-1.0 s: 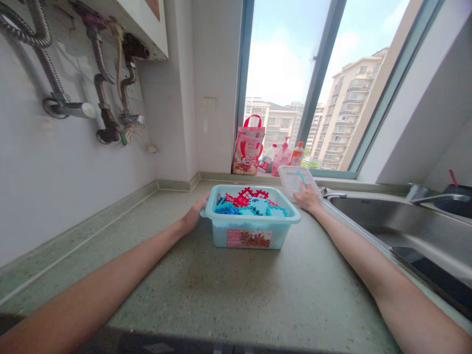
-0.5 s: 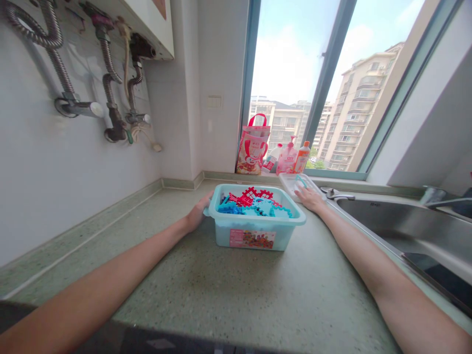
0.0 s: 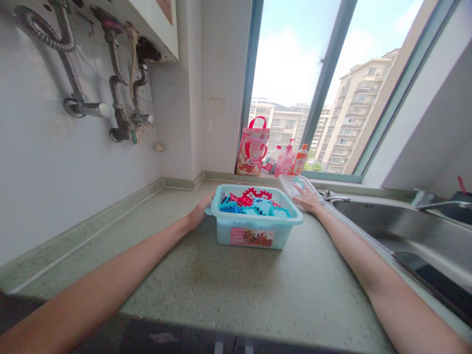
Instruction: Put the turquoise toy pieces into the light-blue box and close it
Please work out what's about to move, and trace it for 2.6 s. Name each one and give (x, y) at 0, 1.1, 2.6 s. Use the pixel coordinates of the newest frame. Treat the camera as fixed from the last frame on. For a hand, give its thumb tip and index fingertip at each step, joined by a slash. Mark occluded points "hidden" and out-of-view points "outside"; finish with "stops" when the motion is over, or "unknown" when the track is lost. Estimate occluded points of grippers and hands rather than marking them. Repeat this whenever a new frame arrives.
right hand: (292, 197)/(295, 187) (294, 199)/(282, 189) (266, 237)/(269, 201)

